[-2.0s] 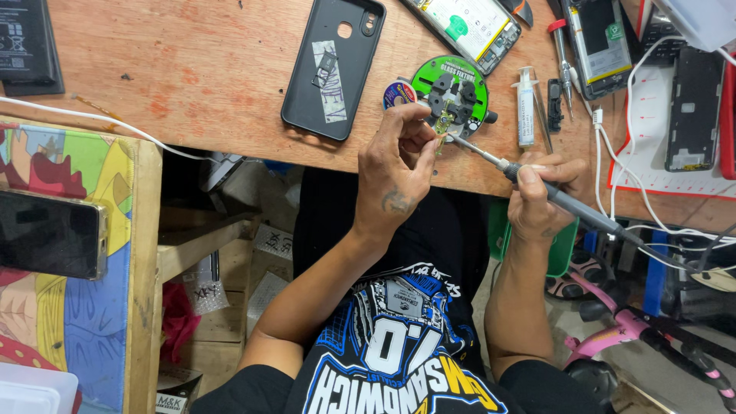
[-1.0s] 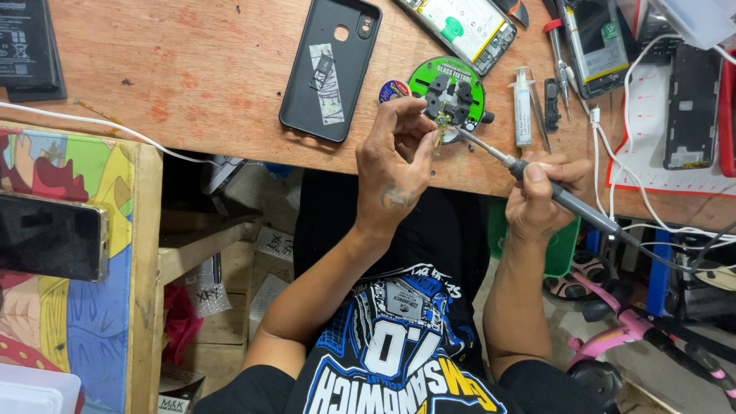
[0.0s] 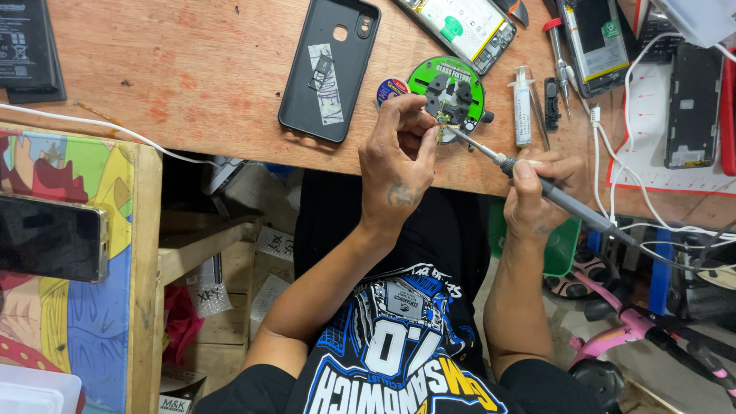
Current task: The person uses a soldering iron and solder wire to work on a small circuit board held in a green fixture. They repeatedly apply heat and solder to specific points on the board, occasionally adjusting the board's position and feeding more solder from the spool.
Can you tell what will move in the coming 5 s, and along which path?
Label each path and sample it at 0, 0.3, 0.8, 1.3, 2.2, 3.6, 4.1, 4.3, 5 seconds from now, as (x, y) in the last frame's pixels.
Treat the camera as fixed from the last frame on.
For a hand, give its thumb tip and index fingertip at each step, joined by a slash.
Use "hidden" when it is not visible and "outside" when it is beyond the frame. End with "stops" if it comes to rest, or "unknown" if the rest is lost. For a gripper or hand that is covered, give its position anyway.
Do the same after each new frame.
grey soldering iron: (546, 189) (546, 189) (545, 189) (544, 189) (544, 190) (549, 189) (567, 193) (568, 194) (562, 196)
left hand: (437, 129)/(424, 101) (437, 128)/(423, 100) (435, 128)/(421, 100) (434, 136)/(421, 106) (433, 145)/(423, 111) (437, 132)/(427, 109) (429, 129)/(419, 103) stops
right hand: (522, 164)/(540, 172) (523, 163)/(540, 172) (522, 164)/(540, 172) (521, 164)/(538, 171) (520, 168)/(539, 174) (524, 164)/(543, 173) (556, 169)/(569, 179) (556, 170)/(569, 179) (543, 173)/(560, 176)

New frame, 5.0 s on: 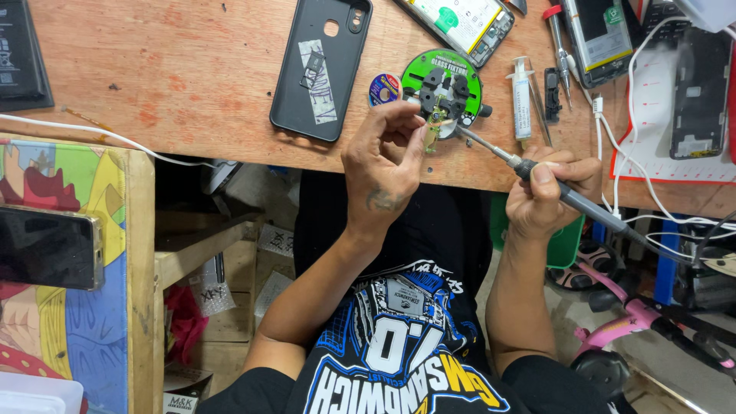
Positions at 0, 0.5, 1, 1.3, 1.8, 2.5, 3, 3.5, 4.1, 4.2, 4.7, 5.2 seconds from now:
grey soldering iron: (561, 191) (560, 189) (548, 187) stops
left hand: (425, 127)/(416, 105) (425, 128)/(419, 104) (429, 135)/(422, 111) (429, 135)/(423, 113) stops
right hand: (541, 167)/(559, 171) (537, 166)/(557, 168) (523, 163)/(541, 168) (522, 163)/(541, 166) (519, 160)/(541, 163) stops

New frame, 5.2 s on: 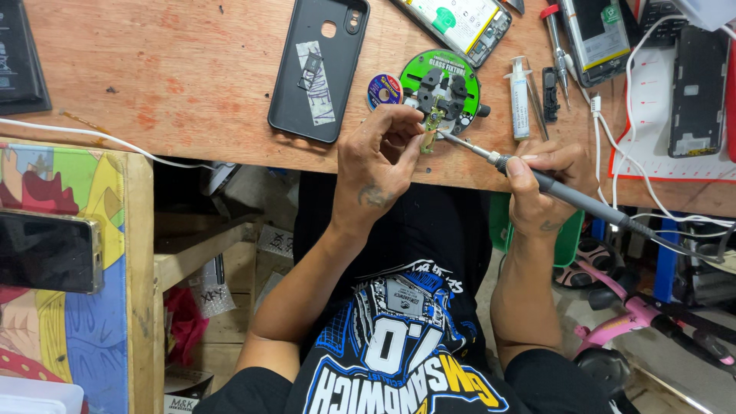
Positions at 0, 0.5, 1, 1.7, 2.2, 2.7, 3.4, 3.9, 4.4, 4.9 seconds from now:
grey soldering iron: (544, 184) (565, 185) (575, 182) (582, 175) (565, 181) (551, 185) (547, 187) stops
flat spool of copper desoldering wick: (384, 92) (383, 86) (353, 73) (341, 36) (343, 28) stops
left hand: (425, 137)/(420, 118) (421, 123)/(411, 102) (376, 61)/(361, 45) (380, 47)/(369, 7) (444, 158)/(425, 121) (440, 157)/(426, 129) stops
right hand: (514, 159)/(538, 163) (541, 162)/(563, 167) (557, 162)/(570, 161) (559, 156)/(575, 152) (533, 176)/(548, 162) (518, 180)/(530, 168) (513, 182)/(526, 172) stops

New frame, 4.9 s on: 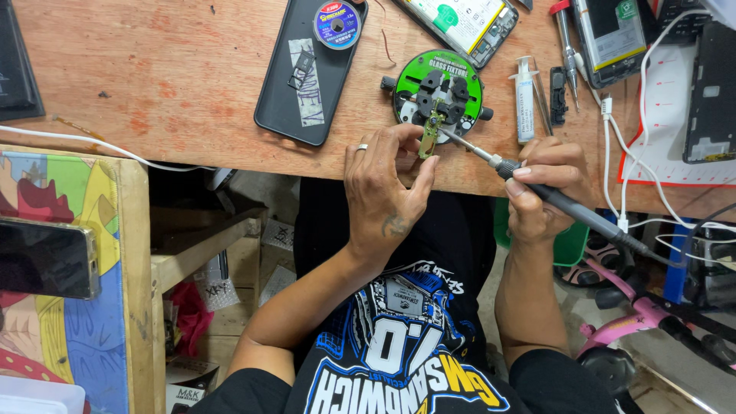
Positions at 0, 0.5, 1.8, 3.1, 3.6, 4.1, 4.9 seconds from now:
grey soldering iron: (545, 192) (545, 194) (542, 194) (634, 213) (620, 209) (619, 219) (606, 211)
left hand: (435, 159)/(419, 133) (435, 160)/(420, 132) (435, 160)/(420, 132) (463, 125)/(457, 120) (583, 65)/(585, 52) unknown
right hand: (512, 183)/(525, 175) (510, 185)/(524, 176) (506, 185)/(518, 177) (628, 193)/(627, 186) (614, 195)/(616, 189) (617, 206)/(620, 197) (592, 199)/(604, 191)

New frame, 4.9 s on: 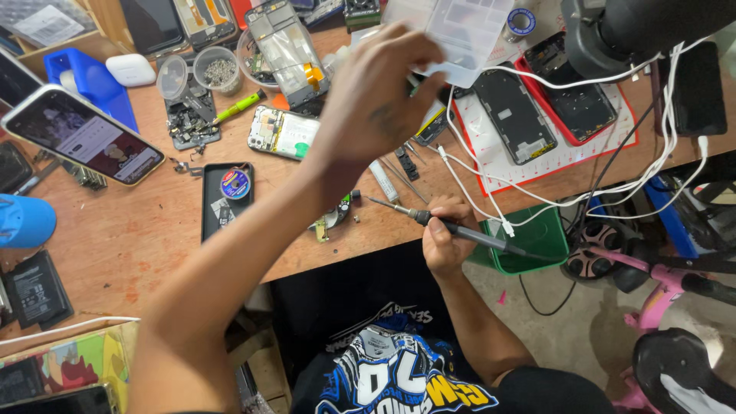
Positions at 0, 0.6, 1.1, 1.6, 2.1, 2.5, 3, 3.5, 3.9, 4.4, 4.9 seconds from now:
grey soldering iron: (449, 227) (448, 227) (451, 222) (447, 209) (334, 202) (347, 215) (346, 208) (338, 221) (343, 215) (336, 206) (351, 203)
white and blue solder wire spool: (520, 22) (537, 26) (427, 77) (241, 165) (266, 251) (249, 226) (280, 242) (254, 227) (273, 248) (264, 258) (274, 255)
left hand: (432, 82)/(428, 64) (528, 12)/(534, 7) unknown
right hand: (434, 222)/(438, 213) (433, 223)/(440, 214) (440, 216)/(445, 204) (454, 226)/(460, 191) (314, 224)/(328, 199) (325, 229)/(340, 211) (321, 220)/(329, 211) (313, 240)/(323, 215) (316, 231)/(324, 209) (316, 226)/(317, 203) (338, 220)/(341, 192)

